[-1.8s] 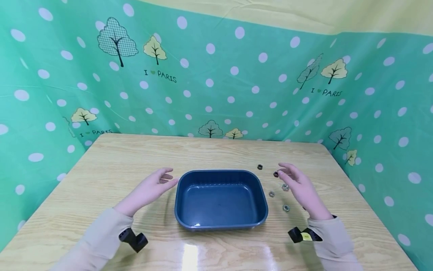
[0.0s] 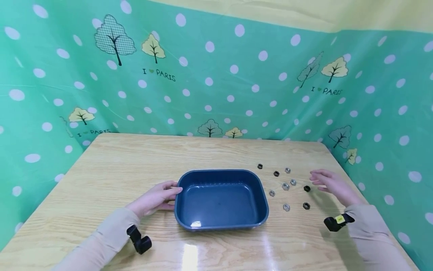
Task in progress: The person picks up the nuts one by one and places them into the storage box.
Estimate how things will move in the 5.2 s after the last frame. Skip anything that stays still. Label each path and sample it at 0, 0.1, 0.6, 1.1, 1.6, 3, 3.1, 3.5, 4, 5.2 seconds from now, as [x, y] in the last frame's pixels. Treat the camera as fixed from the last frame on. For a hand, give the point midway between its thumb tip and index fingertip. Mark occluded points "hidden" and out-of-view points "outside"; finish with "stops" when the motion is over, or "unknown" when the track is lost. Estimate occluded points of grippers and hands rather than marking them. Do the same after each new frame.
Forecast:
black hex nut: [307, 188] [307, 188] [307, 188] [307, 188] [307, 189] [307, 188] [307, 188] [308, 187] [309, 185] [304, 174]
right hand: [312, 174] [313, 175] [311, 180] [310, 189] [309, 191] [308, 193] [308, 193] [309, 191] [309, 189] [304, 178]

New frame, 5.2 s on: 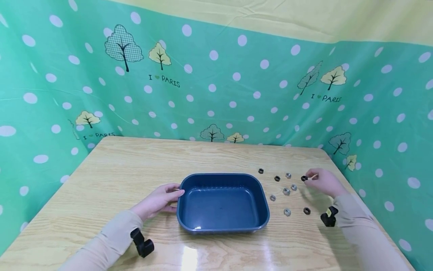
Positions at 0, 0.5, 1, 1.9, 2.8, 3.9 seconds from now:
black hex nut: [304, 178] [291, 171] [277, 167] [229, 165] [201, 187] [201, 197]
right hand: [304, 182] [290, 173] [277, 169] [226, 168] [198, 190] [199, 200]

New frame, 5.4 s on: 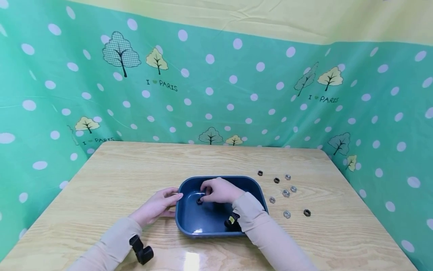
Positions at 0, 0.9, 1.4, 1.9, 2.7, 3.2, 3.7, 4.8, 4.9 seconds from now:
right hand: [198, 198] [206, 189] [225, 189] [248, 192] [280, 206] [287, 213] [300, 215] [304, 219] [303, 218]

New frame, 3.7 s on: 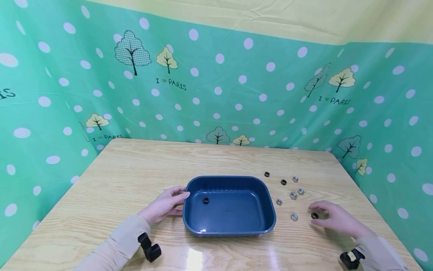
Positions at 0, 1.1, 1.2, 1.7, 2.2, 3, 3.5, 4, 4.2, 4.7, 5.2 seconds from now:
black hex nut: [315, 215] [315, 217] [315, 216] [314, 217] [315, 216] [315, 216] [315, 214] [314, 212] [314, 211] [313, 208] [312, 206]

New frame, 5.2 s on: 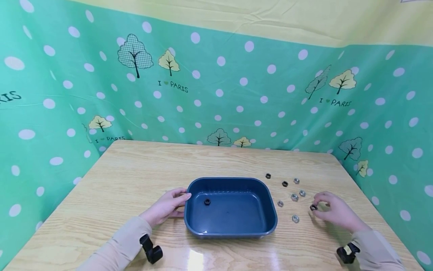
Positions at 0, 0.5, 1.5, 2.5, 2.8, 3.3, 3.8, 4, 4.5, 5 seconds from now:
black hex nut: [313, 208] [310, 202] [301, 192] [275, 183] [266, 182] [250, 182] [233, 181] [226, 184] [217, 192] [216, 199]
right hand: [313, 213] [310, 207] [301, 196] [275, 186] [266, 185] [247, 186] [230, 186] [223, 188] [214, 196] [213, 203]

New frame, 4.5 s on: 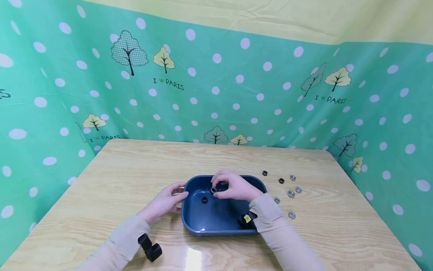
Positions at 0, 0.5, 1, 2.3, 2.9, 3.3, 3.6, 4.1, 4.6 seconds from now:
black hex nut: [214, 190] [213, 197] [214, 204] [216, 208] stops
right hand: [211, 194] [210, 201] [212, 208] [214, 210] [212, 208] [210, 206] [211, 203] [221, 196] [239, 192]

